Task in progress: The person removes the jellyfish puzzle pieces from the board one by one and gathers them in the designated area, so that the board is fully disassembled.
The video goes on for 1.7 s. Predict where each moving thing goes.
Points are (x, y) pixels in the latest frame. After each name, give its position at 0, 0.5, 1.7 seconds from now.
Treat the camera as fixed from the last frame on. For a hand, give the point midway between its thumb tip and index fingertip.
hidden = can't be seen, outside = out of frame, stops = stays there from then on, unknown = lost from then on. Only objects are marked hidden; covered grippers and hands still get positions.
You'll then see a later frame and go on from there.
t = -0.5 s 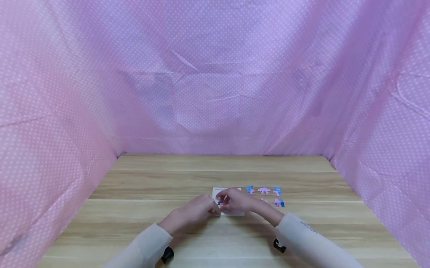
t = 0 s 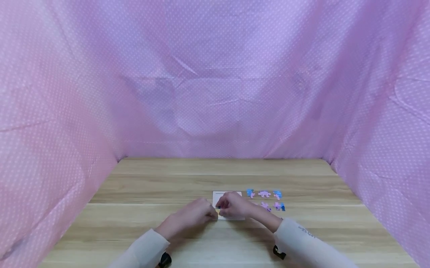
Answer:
yellow and purple corner puzzle piece: (218, 211) (220, 209) (258, 209)
right hand: (217, 213) (218, 214) (256, 204)

